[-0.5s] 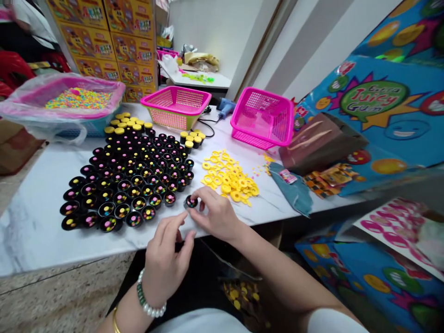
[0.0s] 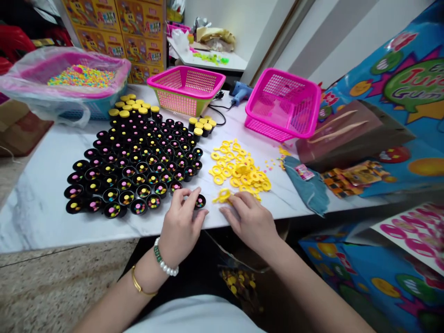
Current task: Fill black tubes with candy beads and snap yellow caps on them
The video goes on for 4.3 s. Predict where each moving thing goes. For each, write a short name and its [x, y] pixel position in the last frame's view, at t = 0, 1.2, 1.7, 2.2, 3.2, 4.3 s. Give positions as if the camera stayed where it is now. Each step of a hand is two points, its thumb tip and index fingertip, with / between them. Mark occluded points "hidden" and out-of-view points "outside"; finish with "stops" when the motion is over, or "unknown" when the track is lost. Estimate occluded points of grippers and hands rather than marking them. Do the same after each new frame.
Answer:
black candy tube: [199, 202] [202, 206] [201, 208] [201, 210] stops
yellow plastic cap: [223, 196] [206, 205] [206, 207] [206, 209] stops
left hand: [202, 208]/[200, 189] [206, 215]/[207, 209] unknown
right hand: [224, 207]/[226, 195] [203, 201]/[211, 205] unknown

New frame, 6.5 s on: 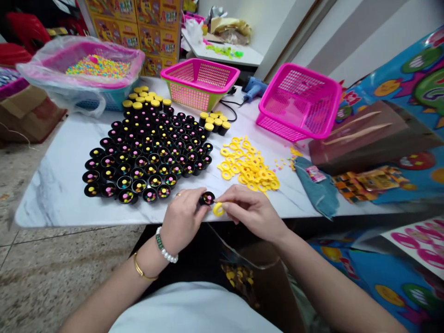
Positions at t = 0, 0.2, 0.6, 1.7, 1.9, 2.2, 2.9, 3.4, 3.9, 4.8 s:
black candy tube: [207, 198] [205, 200] [203, 199] [207, 204] [210, 201] [216, 175] hidden hidden hidden hidden
yellow plastic cap: [219, 209] [208, 199] [201, 195] [202, 202] [206, 200] [217, 171] hidden hidden hidden hidden
black candy tube: hidden hidden hidden hidden hidden hidden [207, 161] [211, 201] stops
yellow plastic cap: hidden hidden hidden hidden hidden hidden hidden hidden [229, 217] [209, 202]
left hand: [206, 204]/[207, 190] [206, 204]/[208, 196] [212, 200]/[215, 201] [211, 206]/[211, 199] [209, 208]/[209, 202] [209, 210]/[206, 189] [209, 208]/[207, 192] [210, 208]/[211, 195] [210, 208]/[210, 199] [210, 210]/[211, 203]
right hand: [221, 206]/[217, 204] [209, 194]/[211, 193] [206, 194]/[212, 196] [207, 192]/[208, 193] [209, 196]/[205, 196] [216, 174]/[220, 170] [213, 163]/[210, 157] [227, 208]/[227, 196] [234, 222]/[230, 219] [207, 201]/[209, 199]

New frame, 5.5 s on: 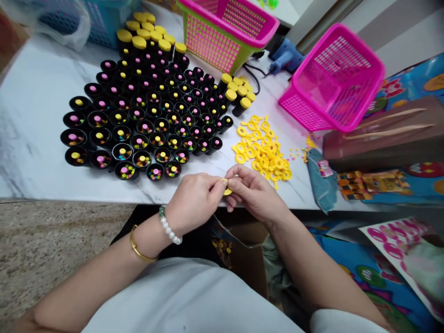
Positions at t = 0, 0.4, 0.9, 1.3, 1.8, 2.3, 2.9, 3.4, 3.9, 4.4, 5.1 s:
black candy tube: [225, 189] [224, 193] [223, 194] [223, 194] [222, 196] [222, 191] [222, 191] [232, 111] [234, 114] stops
yellow plastic cap: [228, 189] [227, 194] [230, 195] [228, 194] [227, 196] [226, 191] [230, 188] [238, 104] [239, 108] stops
black candy tube: hidden hidden hidden hidden hidden hidden hidden [213, 144] [217, 147] [215, 187] [218, 192]
yellow plastic cap: hidden hidden hidden hidden hidden hidden hidden hidden hidden [245, 160] [257, 213]
left hand: [226, 189]/[229, 202] [227, 201]/[222, 195] [230, 189]/[227, 196] [231, 203]/[232, 190] [229, 201]/[231, 196] [225, 201]/[223, 192] [218, 196]/[221, 178] [222, 198]/[221, 182] [221, 196]/[222, 187] [220, 193]/[221, 181] [217, 198]/[221, 186]
right hand: [228, 185]/[229, 185] [227, 189]/[229, 188] [226, 187]/[231, 188] [233, 189]/[238, 193] [225, 193]/[224, 185] [232, 182]/[226, 184] [231, 182]/[231, 175] [240, 114]/[246, 109] [219, 154]/[223, 149] [236, 177]/[243, 165] [243, 213]/[244, 208]

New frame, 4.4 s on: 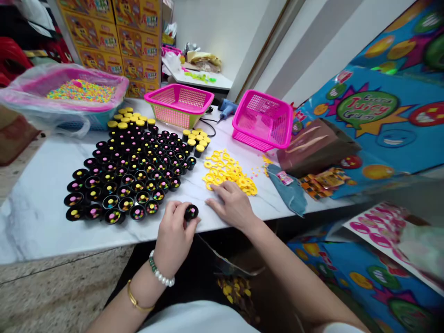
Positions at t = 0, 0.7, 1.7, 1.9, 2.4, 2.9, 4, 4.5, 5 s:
black candy tube: [191, 213] [195, 216] [194, 218] [194, 218] [195, 216] [195, 216] [196, 158] stops
yellow plastic cap: [210, 186] [223, 226] [194, 216] [196, 213] [195, 213] [196, 216] [198, 153] stops
black candy tube: hidden hidden hidden hidden hidden hidden hidden [190, 165] [195, 213]
left hand: [195, 217]/[194, 206] [195, 222]/[196, 211] [198, 223]/[199, 216] [198, 218]/[202, 212] [193, 222]/[197, 220] [194, 224]/[196, 220] [197, 225]/[195, 211] [196, 224]/[195, 212] [194, 220]/[190, 200]
right hand: [208, 201]/[211, 190] [214, 229]/[215, 226] [188, 207]/[201, 209] [190, 208]/[202, 211] [186, 217]/[195, 211] [192, 216]/[198, 213] [199, 164]/[199, 159] [198, 168]/[193, 159] [203, 212]/[199, 202]

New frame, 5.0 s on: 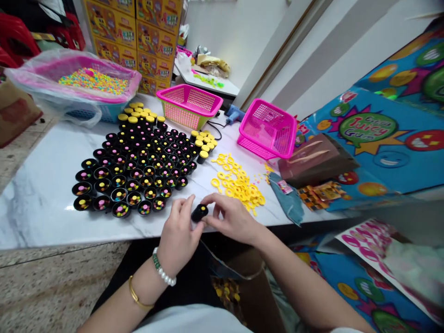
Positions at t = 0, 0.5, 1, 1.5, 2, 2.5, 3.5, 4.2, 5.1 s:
black candy tube: [200, 213] [199, 214] [199, 216] [200, 216] [202, 218] [201, 215] [202, 221] [203, 165] [203, 165]
yellow plastic cap: hidden [212, 208] [204, 216] [204, 215] [205, 217] [204, 212] [204, 218] [206, 161] [206, 161]
left hand: [199, 219]/[197, 199] [197, 221]/[200, 210] [198, 220]/[201, 218] [198, 222]/[200, 221] [198, 223]/[200, 220] [204, 218]/[204, 218] [199, 225]/[199, 220] [199, 222]/[197, 205] [201, 219]/[200, 211]
right hand: [209, 212]/[205, 202] [211, 242]/[210, 214] [201, 213]/[205, 212] [196, 210]/[206, 212] [195, 211]/[205, 211] [198, 209]/[206, 212] [195, 226]/[199, 216] [197, 174]/[200, 165] [217, 209]/[219, 203]

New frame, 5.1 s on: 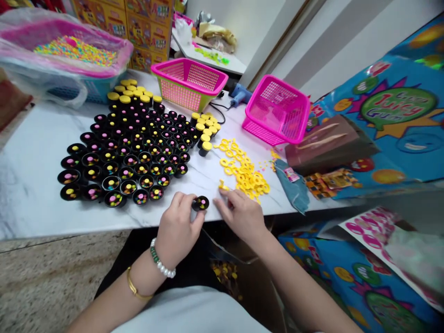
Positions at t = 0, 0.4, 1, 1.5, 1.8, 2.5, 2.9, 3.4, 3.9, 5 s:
black candy tube: [201, 203] [200, 202] [196, 201] [199, 208] [200, 207] [201, 210] [199, 208] [197, 204] [195, 206] [202, 147]
yellow plastic cap: [223, 188] [211, 189] [207, 206] [202, 206] [201, 207] [204, 209] [201, 206] [200, 202] [198, 204] [204, 142]
left hand: [200, 208]/[199, 200] [200, 210]/[200, 197] [197, 207]/[197, 197] [200, 213]/[202, 203] [201, 213]/[202, 206] [199, 204]/[203, 218] [205, 214]/[201, 209] [196, 211]/[200, 199] [197, 211]/[201, 206] [197, 210]/[196, 200]
right hand: [217, 197]/[220, 191] [212, 197]/[214, 189] [206, 221]/[204, 201] [200, 199]/[200, 200] [199, 197]/[198, 197] [197, 197]/[204, 202] [197, 210]/[196, 199] [202, 200]/[195, 189] [191, 206]/[192, 199] [194, 165]/[190, 165]

